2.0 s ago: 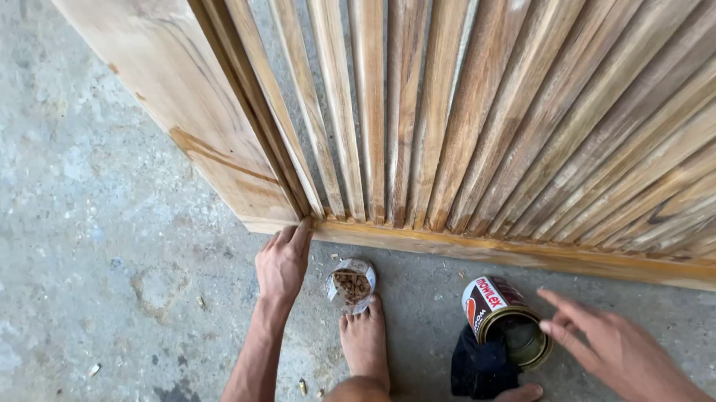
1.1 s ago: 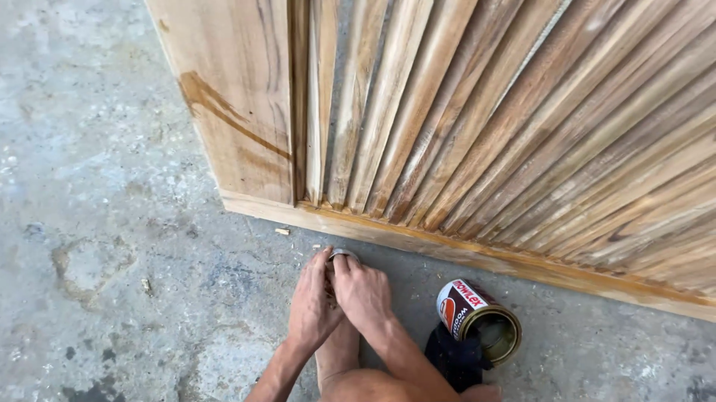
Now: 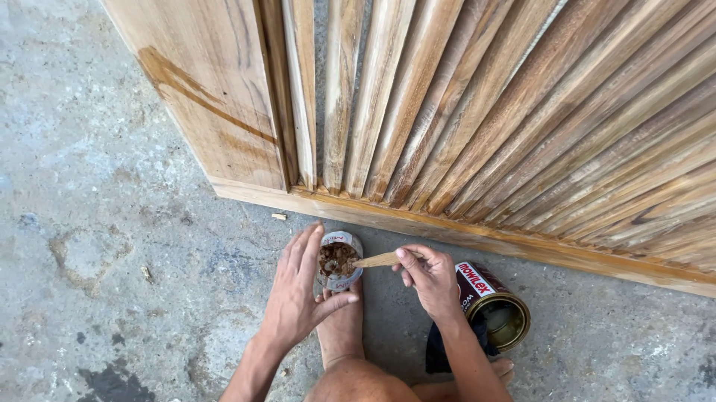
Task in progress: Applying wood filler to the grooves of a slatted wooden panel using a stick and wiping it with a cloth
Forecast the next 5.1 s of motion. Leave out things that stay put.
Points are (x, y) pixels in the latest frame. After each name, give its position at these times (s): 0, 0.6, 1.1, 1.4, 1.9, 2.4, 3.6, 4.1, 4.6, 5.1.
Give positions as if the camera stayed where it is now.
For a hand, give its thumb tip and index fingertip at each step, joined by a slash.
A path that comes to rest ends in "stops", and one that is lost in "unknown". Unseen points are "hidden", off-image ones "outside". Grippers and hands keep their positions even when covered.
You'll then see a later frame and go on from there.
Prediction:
flat wooden stick: (378, 260) (381, 265) (385, 263) (386, 263) (383, 261) (387, 261) (335, 224) (321, 224) (305, 223) (308, 217)
left hand: (360, 302)/(320, 229) (344, 282)/(342, 267) (342, 281)/(342, 262) (346, 282)/(343, 266) (346, 278)/(346, 263) (339, 274)/(341, 256) (246, 237)/(246, 236) stops
right hand: (400, 256)/(394, 254) (373, 271)/(371, 261) (380, 268)/(378, 259) (379, 267)/(377, 257) (384, 265)/(379, 257) (385, 266)/(383, 252) (324, 224)/(318, 215) (308, 223)/(301, 212) (298, 220)/(284, 213) (299, 214)/(282, 209)

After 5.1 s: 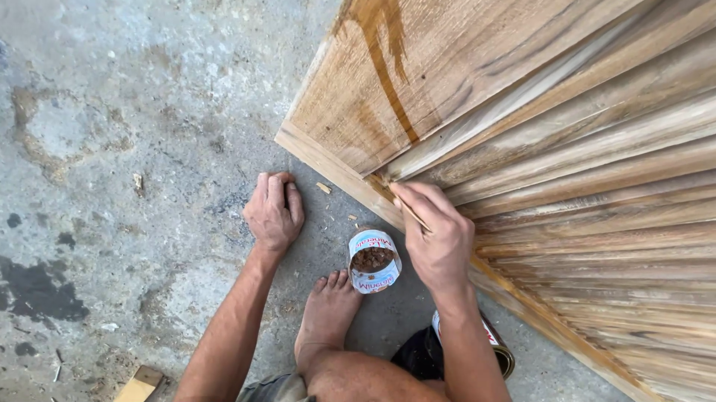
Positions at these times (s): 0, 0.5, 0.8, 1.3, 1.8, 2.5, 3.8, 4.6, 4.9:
flat wooden stick: (408, 209) (403, 197) (376, 209) (382, 184) (400, 199) (391, 184) (435, 225) (400, 195) (402, 189)
left hand: (290, 182)/(292, 181) (291, 180)/(292, 177) (289, 181)/(292, 178) (290, 179)/(293, 176) (295, 176)/(297, 173) (295, 177)/(296, 175) (296, 173)/(296, 169) stops
right hand: (400, 201)/(390, 190) (400, 196)/(395, 177) (376, 201)/(371, 184) (392, 202)/(383, 185) (395, 187)/(387, 171) (401, 201)/(394, 184) (427, 220)/(426, 202) (406, 217)/(401, 201) (408, 211)/(400, 193)

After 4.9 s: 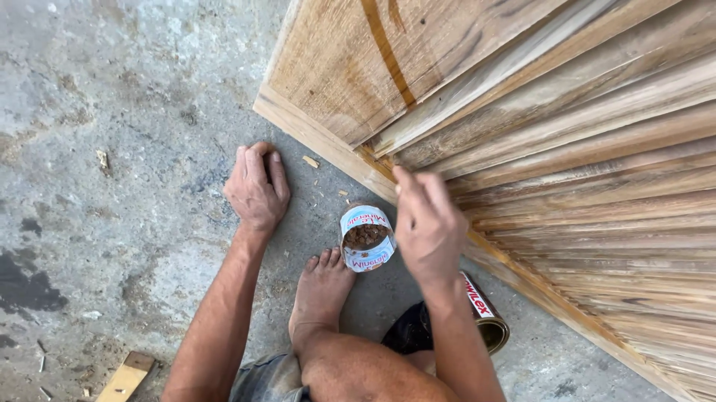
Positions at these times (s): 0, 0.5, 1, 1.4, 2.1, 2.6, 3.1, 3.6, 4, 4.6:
flat wooden stick: (395, 163) (393, 167) (454, 213) (416, 185) (415, 175) (428, 199) (422, 183) (414, 183) (414, 182) (437, 206)
right hand: (403, 186)/(393, 167) (395, 187)/(389, 168) (441, 206)/(441, 188) (417, 206)/(414, 188) (419, 199)/(415, 179) (432, 203)/(428, 185) (419, 212)/(421, 191) (414, 211)/(414, 192) (416, 208)/(416, 187) (424, 199)/(421, 175)

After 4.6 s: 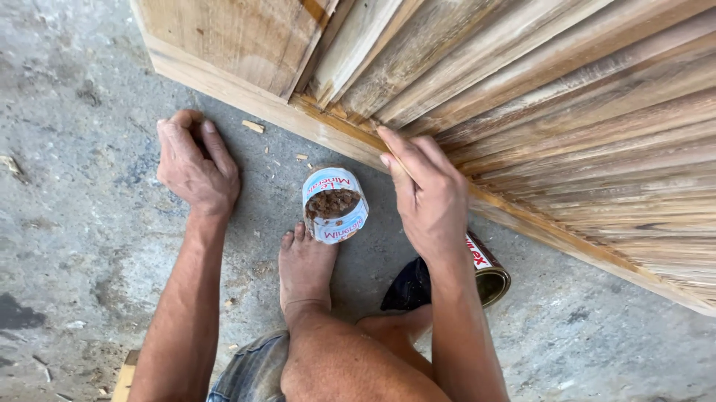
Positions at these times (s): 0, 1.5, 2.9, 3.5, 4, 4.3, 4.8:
flat wooden stick: (402, 165) (308, 116) (323, 129) (306, 123) (327, 209) (338, 212) (357, 216)
plastic cup of wood filler: (335, 204) (335, 204) (335, 204) (335, 204) (335, 204) (353, 205) (355, 209)
left hand: (205, 118)/(201, 113) (174, 126)/(169, 120) (175, 126)/(171, 120) (170, 129)/(165, 123) (209, 149)/(198, 146) (354, 253)/(334, 186) (343, 224)/(331, 185)
right hand: (386, 158)/(377, 129) (320, 167)/(307, 122) (343, 176)/(322, 139) (323, 176)/(313, 133) (346, 222)/(333, 211) (358, 222)/(347, 213) (358, 224)/(344, 220)

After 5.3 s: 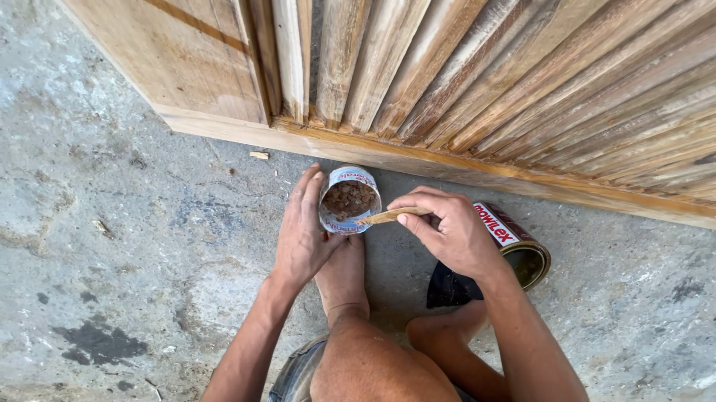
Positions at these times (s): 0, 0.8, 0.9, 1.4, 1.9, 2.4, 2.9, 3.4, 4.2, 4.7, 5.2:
flat wooden stick: (392, 216) (355, 220) (354, 220) (389, 225) (401, 228) (403, 231) (420, 221) (401, 226) (356, 143) stops
plastic cup of wood filler: (349, 200) (363, 201) (363, 201) (349, 201) stops
left hand: (351, 226)/(321, 174) (365, 233)/(341, 185) (365, 232)/(340, 185) (356, 259)/(309, 197) (369, 248)/(367, 234) (377, 239)/(374, 224) (377, 234)/(380, 215) (369, 229)/(369, 218) (222, 145)/(220, 145) stops
right hand: (402, 215)/(390, 210) (371, 230)/(357, 219) (376, 229)/(361, 217) (398, 230)/(388, 216) (427, 221)/(408, 215) (434, 223)/(413, 214) (442, 221)/(420, 210) (435, 219)/(412, 212) (372, 177)/(353, 157) (379, 156)/(360, 145) (378, 162)/(365, 150)

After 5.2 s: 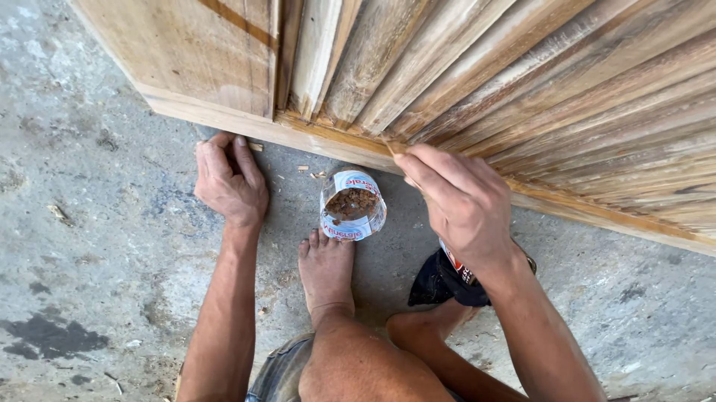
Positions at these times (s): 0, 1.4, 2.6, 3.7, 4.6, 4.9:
flat wooden stick: (390, 148) (428, 162) (450, 172) (434, 169) (444, 168) (434, 158)
right hand: (415, 175)/(402, 161) (440, 160)/(416, 153) (462, 176)/(448, 158) (439, 171)/(437, 152) (447, 171)/(445, 155) (447, 175)/(439, 160)

